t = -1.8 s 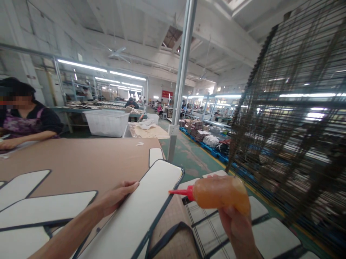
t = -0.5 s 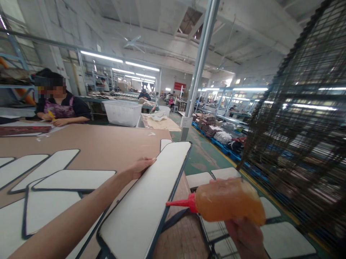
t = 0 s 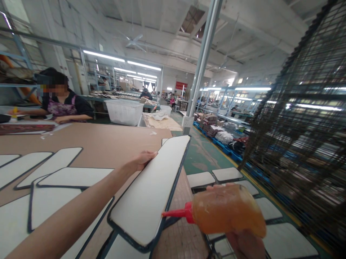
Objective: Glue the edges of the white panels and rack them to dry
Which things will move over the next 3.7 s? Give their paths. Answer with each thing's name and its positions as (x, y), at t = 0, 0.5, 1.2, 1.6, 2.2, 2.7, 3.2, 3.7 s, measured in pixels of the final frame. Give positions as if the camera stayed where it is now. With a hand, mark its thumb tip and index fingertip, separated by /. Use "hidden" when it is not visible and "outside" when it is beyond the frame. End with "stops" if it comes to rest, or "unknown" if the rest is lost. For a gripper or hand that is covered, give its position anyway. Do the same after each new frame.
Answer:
amber glue bottle with red nozzle: (223, 210) (237, 190) (255, 166) (251, 177) (238, 169) (235, 192) (233, 181) (213, 191)
white panel with dark border: (152, 189) (153, 182) (166, 182) (168, 181) (170, 186) (176, 190) (179, 197) (160, 188)
left hand: (161, 155)/(160, 159) (158, 152)/(157, 155) (163, 163)/(164, 165) (165, 163)/(165, 165) (172, 162)/(171, 161) (178, 171)/(179, 164) (180, 176)/(179, 166) (162, 168)/(167, 160)

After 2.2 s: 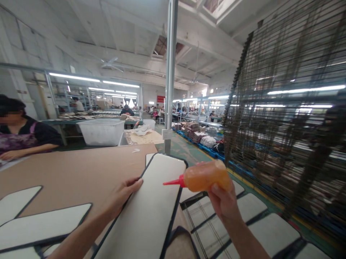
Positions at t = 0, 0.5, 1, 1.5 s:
amber glue bottle with red nozzle: (204, 176) (205, 200) (203, 189) (182, 206)
white panel with dark border: (147, 210) (152, 213) (156, 220) (134, 216)
left hand: (146, 182)/(148, 181) (152, 190)/(156, 182) (155, 196)/(156, 184) (134, 192)/(142, 181)
right hand: (214, 182)/(218, 160) (217, 213)/(218, 187) (211, 199)/(216, 177) (190, 221)/(196, 186)

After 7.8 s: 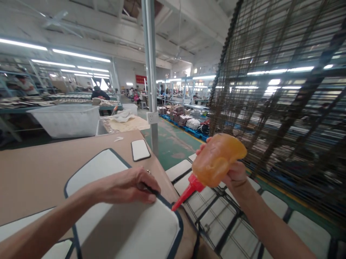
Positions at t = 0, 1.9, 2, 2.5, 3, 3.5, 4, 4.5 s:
amber glue bottle with red nozzle: (215, 161) (213, 178) (210, 179) (203, 183) (204, 184) (206, 179) (200, 168) (191, 169)
white panel with dark border: (119, 214) (90, 254) (87, 254) (71, 252) (73, 247) (91, 228) (117, 213) (117, 217)
left hand: (157, 199)/(153, 205) (127, 195)/(129, 201) (127, 193)/(129, 200) (121, 186)/(123, 195) (116, 182)/(119, 190) (115, 179)/(120, 180) (119, 177)/(123, 181) (119, 179)/(121, 183)
right hand: (225, 160)/(211, 140) (223, 182)/(212, 157) (220, 182)/(208, 159) (215, 184)/(202, 157) (214, 185)/(205, 158) (215, 186)/(212, 159) (210, 173)/(210, 150) (201, 171)/(201, 151)

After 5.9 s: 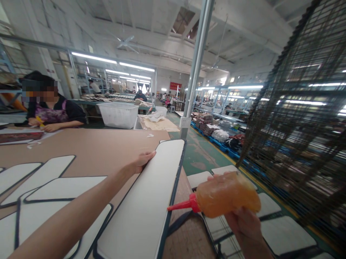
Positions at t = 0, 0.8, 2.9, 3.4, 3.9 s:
amber glue bottle with red nozzle: (224, 195) (225, 204) (220, 182) (197, 194) (200, 194)
white panel with dark border: (146, 199) (150, 190) hidden (170, 179) (180, 178)
right hand: (236, 203)/(227, 174) (235, 211)/(224, 184) (231, 189)/(226, 181) (211, 198)/(204, 190) (212, 196)/(204, 187)

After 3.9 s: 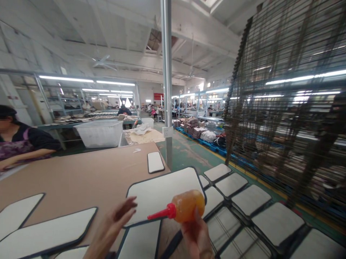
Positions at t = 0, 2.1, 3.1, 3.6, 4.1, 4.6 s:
amber glue bottle with red nozzle: (186, 206) (231, 199) (229, 203) (224, 201) (216, 203) (209, 206)
white panel with dark border: (164, 194) (117, 236) (109, 233) (125, 224) (131, 225) (128, 230)
left hand: (137, 213)/(138, 202) (146, 198)/(152, 200) (136, 190)/(145, 190) (140, 189)/(148, 188) (143, 188)/(148, 193) (143, 186)/(146, 194)
right hand: (197, 206)/(190, 198) (243, 207)/(230, 176) (240, 213)/(237, 180) (234, 213)/(239, 182) (228, 215)/(230, 182) (218, 219)/(219, 182)

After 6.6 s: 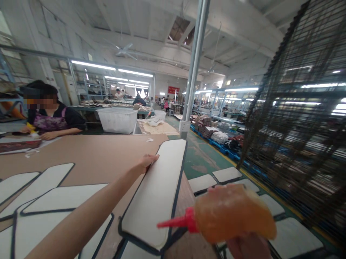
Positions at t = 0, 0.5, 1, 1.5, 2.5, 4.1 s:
amber glue bottle with red nozzle: (228, 214) (224, 180) (226, 181) (214, 184) (208, 186) (207, 211)
white panel with dark border: (156, 193) (168, 190) (166, 189) (163, 188) (167, 186) (160, 187)
left hand: (164, 155)/(161, 162) (173, 169)/(174, 165) (166, 167)/(167, 159) (164, 166)/(164, 157) (166, 164)/(166, 157) (158, 161)/(158, 156)
right hand: (238, 208)/(227, 181) (233, 191)/(240, 170) (235, 190)/(237, 174) (224, 190)/(223, 176) (219, 191)/(220, 178) (217, 223)/(222, 196)

